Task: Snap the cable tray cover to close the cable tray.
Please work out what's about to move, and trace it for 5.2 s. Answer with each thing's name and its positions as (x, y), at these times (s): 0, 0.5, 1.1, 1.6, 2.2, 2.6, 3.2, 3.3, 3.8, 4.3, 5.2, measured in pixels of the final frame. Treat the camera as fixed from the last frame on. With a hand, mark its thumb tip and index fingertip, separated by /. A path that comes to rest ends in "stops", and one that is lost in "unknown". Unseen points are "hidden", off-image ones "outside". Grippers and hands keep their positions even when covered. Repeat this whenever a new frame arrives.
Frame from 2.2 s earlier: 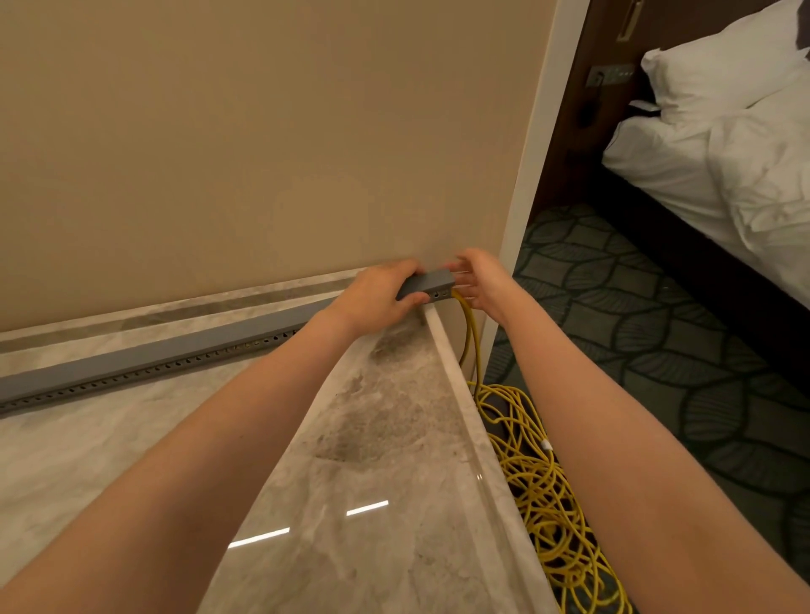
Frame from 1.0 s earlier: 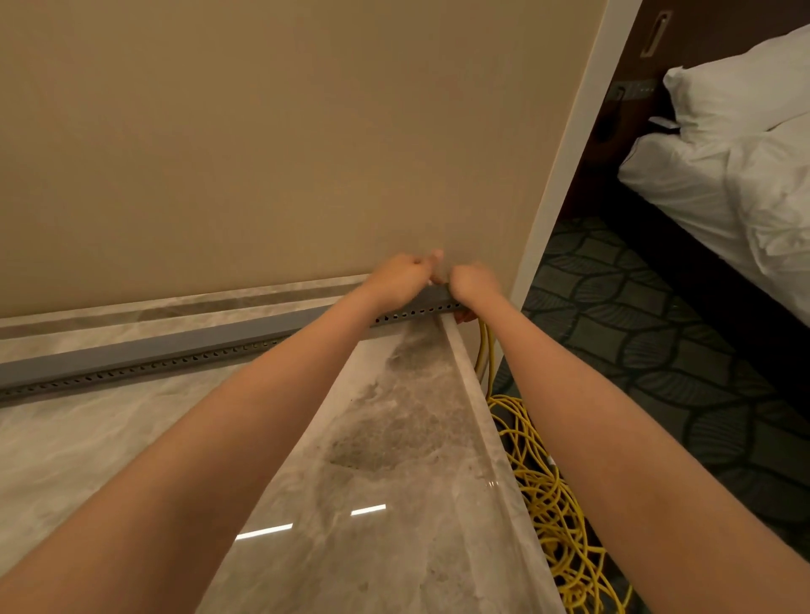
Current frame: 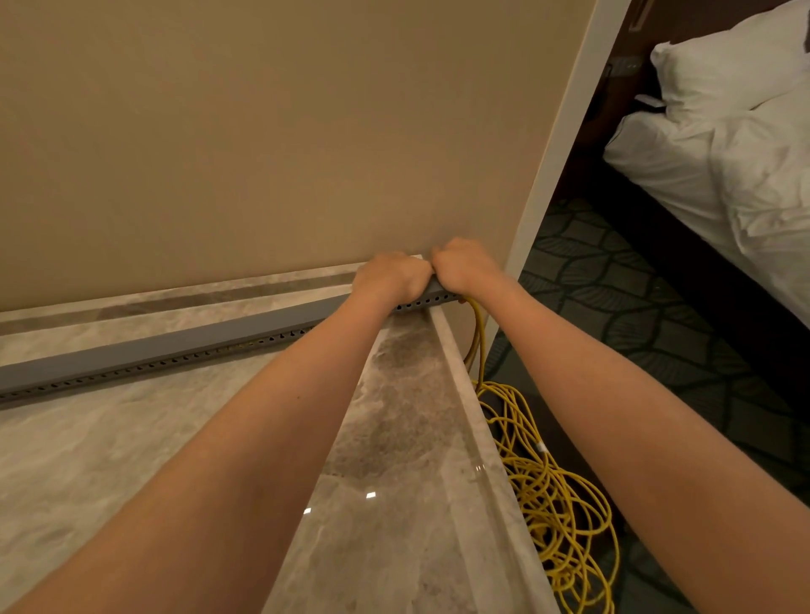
long gray cable tray cover: (215, 334) (228, 327) (205, 339) (198, 341) (194, 331) (196, 323) (217, 321) (219, 321) (214, 320) (213, 324) (206, 325)
gray slotted cable tray base: (215, 351) (228, 344) (206, 354) (199, 356) (187, 350) (181, 348) (203, 346) stops
left hand: (412, 265)/(406, 280) (419, 266)/(410, 285) (421, 252)/(403, 267) (430, 298)/(439, 267) (426, 288)/(427, 270) (428, 279)/(427, 266) (430, 289)/(430, 273) (431, 288)/(431, 271) (431, 283)/(430, 272) (435, 285)/(434, 272) (439, 292)/(447, 264)
right hand: (440, 256)/(438, 267) (431, 257)/(435, 286) (438, 250)/(436, 274) (457, 285)/(438, 269) (453, 293)/(451, 272) (453, 293)/(452, 266) (462, 294)/(460, 269) (461, 295)/(458, 269) (460, 274)/(451, 291) stops

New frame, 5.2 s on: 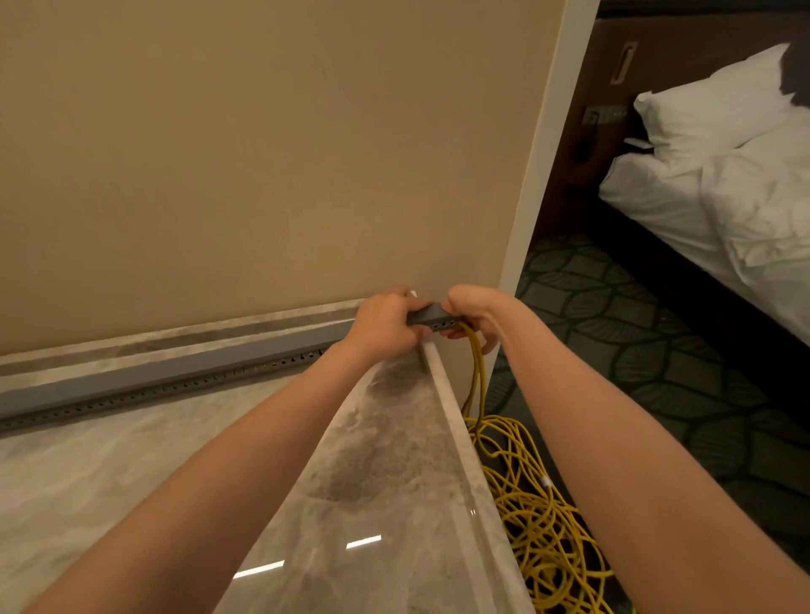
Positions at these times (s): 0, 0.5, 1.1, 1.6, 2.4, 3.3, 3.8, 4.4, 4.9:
long gray cable tray cover: (215, 358) (224, 358) (227, 362) (215, 361) (152, 368) (178, 366) (173, 369) (165, 377) (165, 380)
gray slotted cable tray base: (215, 376) (224, 377) (227, 377) (215, 375) (154, 386) (172, 384) (166, 387) (152, 395) (165, 370)
left hand: (430, 325)/(437, 299) (411, 348)/(422, 320) (419, 331)/(430, 300) (380, 335)/(389, 299) (309, 342)/(321, 319) (378, 333)/(379, 309) (376, 335)/(376, 316) (377, 346)/(380, 321) (375, 349)/(377, 324)
right hand: (453, 309)/(441, 322) (435, 317)/(432, 318) (435, 327)/(434, 308) (425, 321)/(427, 305) (422, 318)/(426, 312) (425, 323)/(420, 308) (427, 329)/(416, 313) (427, 334)/(420, 313) (423, 327)/(409, 315)

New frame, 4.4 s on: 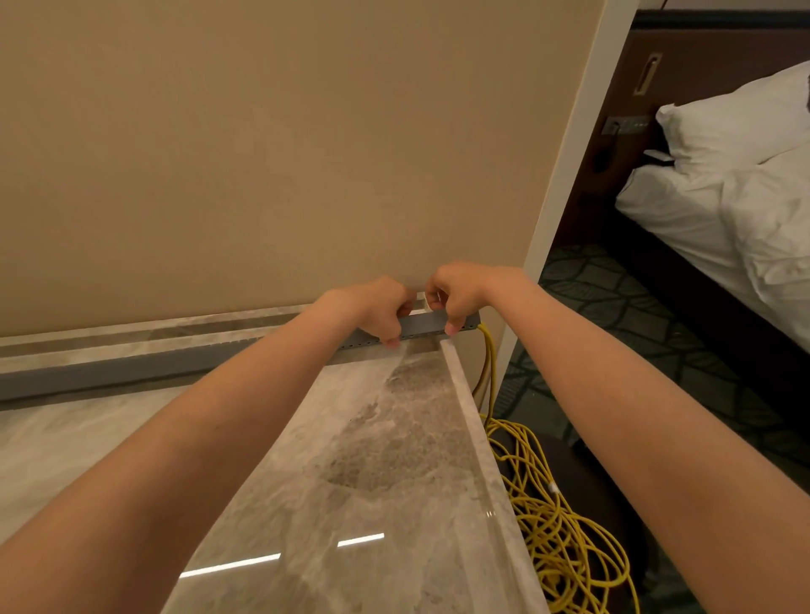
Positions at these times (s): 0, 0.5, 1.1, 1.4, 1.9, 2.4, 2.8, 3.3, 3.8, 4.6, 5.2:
long gray cable tray cover: (196, 360) (195, 363) (204, 361) (209, 362) (225, 359) (224, 364) (219, 365) (219, 371) (223, 389) (239, 371) (234, 361)
gray slotted cable tray base: (184, 376) (196, 353) (204, 348) (209, 349) (225, 345) (224, 348) (220, 349) (220, 350) (223, 364) (238, 349) (233, 345)
left hand: (396, 341)/(400, 317) (394, 344)/(397, 320) (411, 321)/(411, 316) (409, 321)/(407, 319) (430, 319)/(427, 317) (429, 329)/(423, 317) (433, 329)/(422, 316) (429, 341)/(422, 319) (429, 344)/(424, 324) (418, 295)/(408, 314) (418, 280)/(402, 306)
right hand: (445, 333)/(440, 312) (441, 325)/(428, 314) (441, 326)/(429, 313) (443, 329)/(440, 316) (439, 328)/(430, 313) (444, 323)/(439, 322) (444, 324)/(438, 315) (442, 343)/(443, 322) (449, 346)/(440, 321) (446, 337)/(441, 321) (428, 290)/(447, 322)

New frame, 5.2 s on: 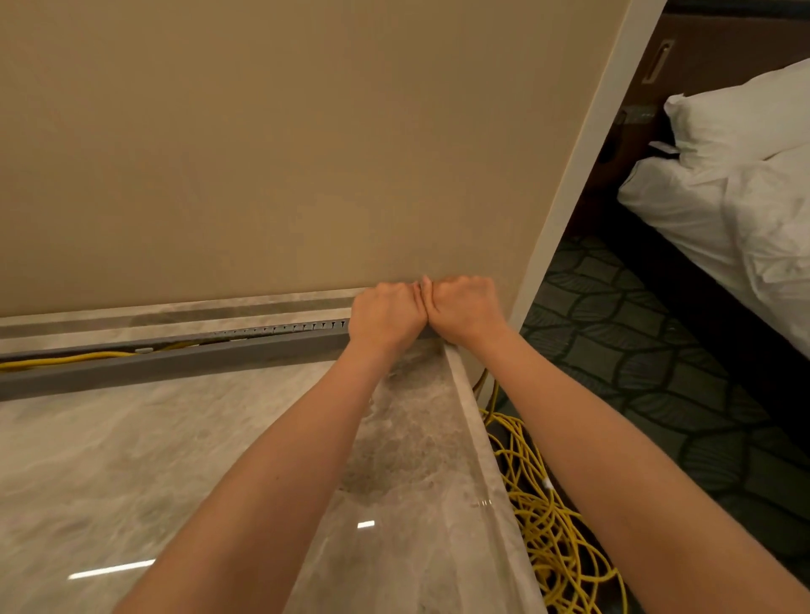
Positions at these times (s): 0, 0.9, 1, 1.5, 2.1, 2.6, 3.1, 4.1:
long gray cable tray cover: (221, 354) (226, 336) (229, 334) (228, 339) (192, 341) (188, 311) (196, 309) (194, 314)
gray slotted cable tray base: (221, 337) (226, 323) (229, 322) (228, 327) (191, 330) (190, 342) stops
left hand: (420, 272)/(402, 299) (414, 285)/(403, 295) (415, 279)/(402, 292) (418, 267)/(398, 298) (353, 327)/(359, 302) (347, 316)/(356, 292) stops
right hand: (431, 284)/(449, 318) (439, 265)/(441, 289) (449, 258)/(447, 276) (457, 272)/(457, 301) (465, 276)/(458, 300) (459, 262)/(456, 306) (474, 262)/(462, 294) (465, 276)/(451, 309)

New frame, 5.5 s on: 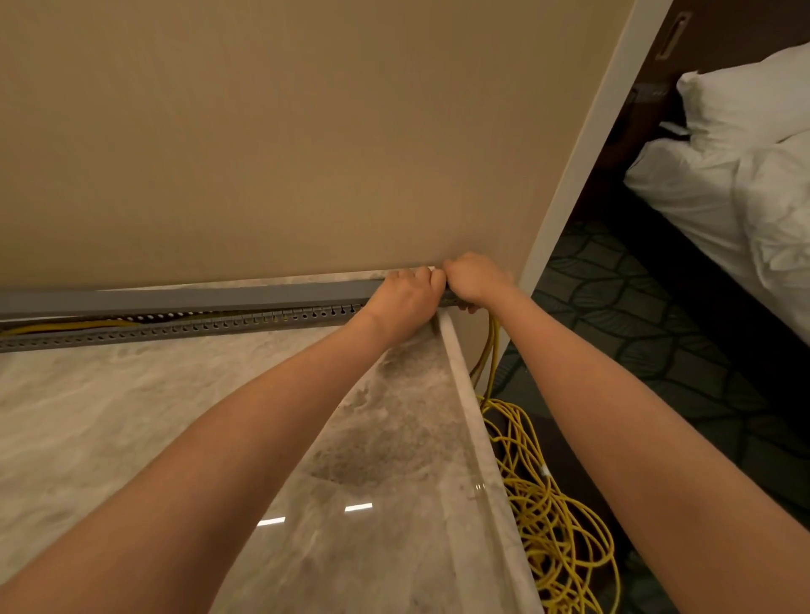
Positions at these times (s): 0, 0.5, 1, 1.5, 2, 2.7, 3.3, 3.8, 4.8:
long gray cable tray cover: (221, 297) (226, 294) (206, 288) (85, 269) (85, 269) (85, 269) (85, 269) (85, 269) (98, 286)
gray slotted cable tray base: (221, 324) (226, 322) (198, 323) outside outside outside outside outside (7, 333)
left hand: (421, 291)/(417, 296) (410, 317)/(419, 292) (419, 304)/(414, 252) (296, 279)/(304, 233) (45, 308)/(55, 263) outside outside outside outside
right hand: (448, 270)/(451, 300) (457, 268)/(454, 290) (453, 245)/(452, 263) (337, 259)/(350, 268) (121, 300)/(141, 309) outside outside outside outside

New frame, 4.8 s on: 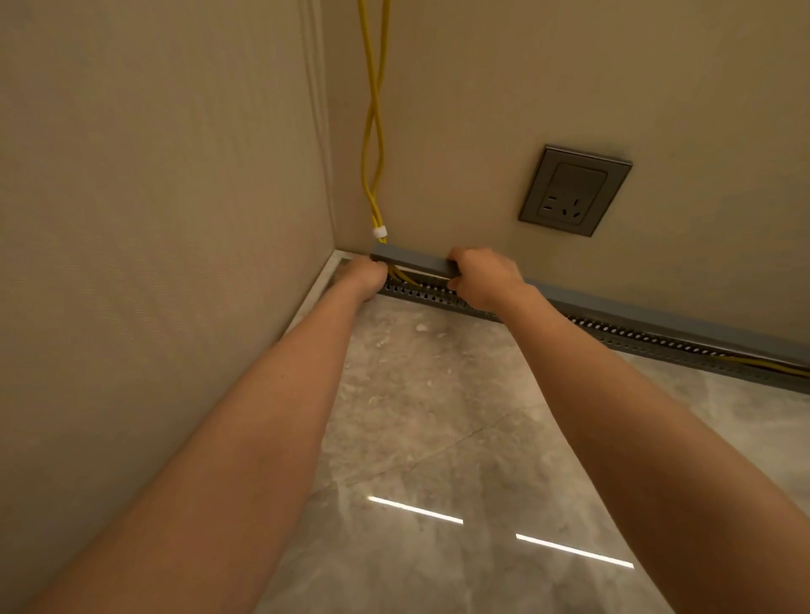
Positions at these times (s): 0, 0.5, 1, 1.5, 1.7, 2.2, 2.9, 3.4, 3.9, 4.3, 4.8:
long gray cable tray cover: (589, 305) (603, 321) (595, 316) (595, 321) (594, 320) (595, 324) (591, 341) (589, 345) (585, 343) (581, 344) (593, 351)
gray slotted cable tray base: (601, 337) (609, 344) (594, 339) (594, 344) (600, 343) (600, 347) (590, 352) (589, 358) (584, 355) (581, 355) (593, 361)
left hand: (380, 263)/(381, 274) (408, 259)/(396, 271) (396, 263)/(394, 268) (395, 271)/(395, 268) (395, 271)/(395, 267) (415, 284)/(406, 282) (402, 293)/(400, 278) (410, 305)/(397, 278) (413, 300)/(406, 275) (377, 269)/(356, 260) (434, 263)/(420, 275)
right hand: (453, 277)/(450, 267) (464, 296)/(458, 284) (433, 294)/(433, 275) (447, 301)/(447, 285) (449, 300)/(447, 283) (440, 304)/(443, 293) (457, 268)/(465, 297) (432, 270)/(440, 291) (429, 268)/(437, 287) (429, 265)/(432, 287) (454, 259)/(449, 280)

